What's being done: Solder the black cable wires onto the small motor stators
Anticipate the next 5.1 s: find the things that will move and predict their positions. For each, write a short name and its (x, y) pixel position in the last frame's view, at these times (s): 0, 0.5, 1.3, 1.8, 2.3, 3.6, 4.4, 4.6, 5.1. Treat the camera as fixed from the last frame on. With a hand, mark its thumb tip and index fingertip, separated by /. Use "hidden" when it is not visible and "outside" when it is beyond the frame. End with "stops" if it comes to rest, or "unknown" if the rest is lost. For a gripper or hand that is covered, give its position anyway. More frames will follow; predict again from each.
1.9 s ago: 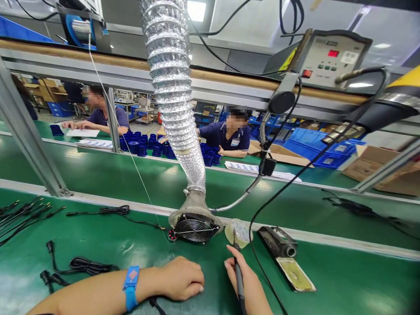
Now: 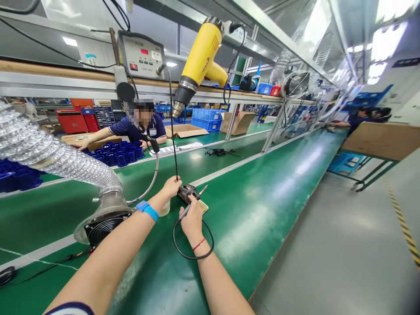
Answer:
grey soldering iron with black cord: (193, 201) (195, 213) (206, 218) (203, 216) (204, 215) (200, 215) (199, 215) (197, 217) (194, 218)
left hand: (186, 178)/(183, 176) (187, 187)/(182, 192) (191, 197)/(185, 202) (176, 186)/(174, 190) (171, 185)/(174, 188) (181, 192)/(176, 195) (178, 190)/(174, 193) (168, 184)/(164, 187) (175, 195)/(168, 196)
right hand: (185, 208)/(188, 196) (183, 207)/(186, 197) (188, 205)/(190, 201) (185, 212)/(193, 198) (185, 210)/(193, 196) (181, 214)/(186, 199) (182, 214)/(185, 199) (179, 218)/(184, 198) (177, 213)/(184, 198)

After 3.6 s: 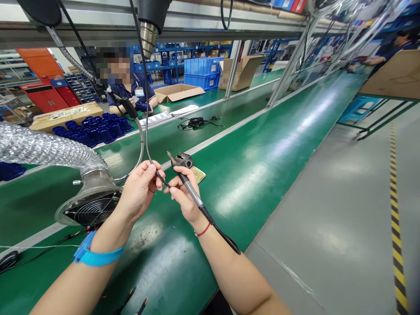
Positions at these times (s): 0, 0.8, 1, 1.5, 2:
grey soldering iron with black cord: (190, 188) (189, 188) (188, 189) (184, 191) (182, 193)
left hand: (162, 165)/(159, 169) (158, 163)/(157, 167) (146, 157)/(144, 161) (157, 169)/(151, 172) (158, 177)/(151, 179)

